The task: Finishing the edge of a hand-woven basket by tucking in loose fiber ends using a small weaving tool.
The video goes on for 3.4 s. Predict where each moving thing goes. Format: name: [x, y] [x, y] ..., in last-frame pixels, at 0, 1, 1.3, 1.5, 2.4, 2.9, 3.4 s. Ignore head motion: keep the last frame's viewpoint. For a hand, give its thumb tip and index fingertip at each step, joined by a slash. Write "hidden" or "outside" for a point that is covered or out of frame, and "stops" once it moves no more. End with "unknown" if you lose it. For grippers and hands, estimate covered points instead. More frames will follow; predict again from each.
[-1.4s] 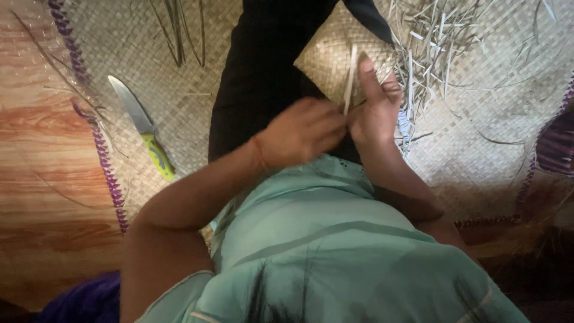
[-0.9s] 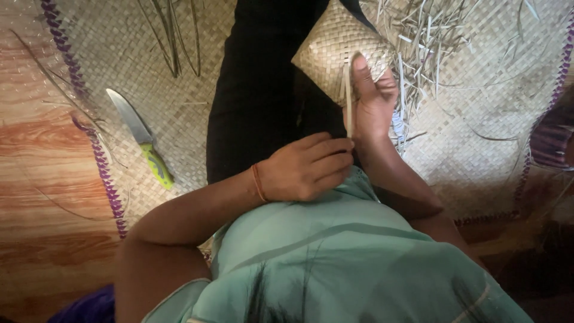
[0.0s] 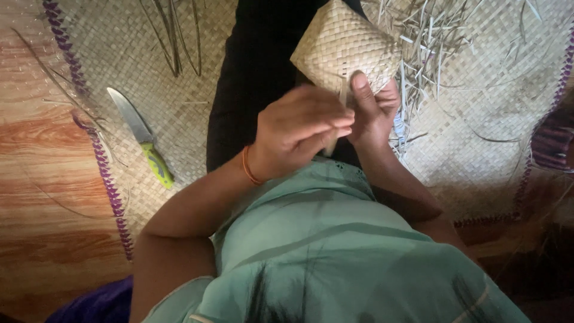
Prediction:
small woven straw basket: [345, 50] [343, 50] [341, 51] [338, 52] [327, 71] [329, 73] [332, 76]
thin pale fiber strip: [342, 97] [333, 105] [331, 109] [329, 111] [318, 106] [311, 117] [306, 116]
left hand: [347, 130]/[350, 121] [338, 109]/[339, 118] [334, 106]/[336, 116] [333, 103]/[336, 113] [317, 88]/[318, 104] [321, 94]/[318, 108] [312, 94]/[312, 104]
right hand: [362, 83]/[363, 95] [352, 87]/[357, 78] [352, 90]/[354, 86] [351, 92]/[354, 81] [338, 113]/[339, 91] [335, 117]/[335, 109] [333, 127]/[332, 110]

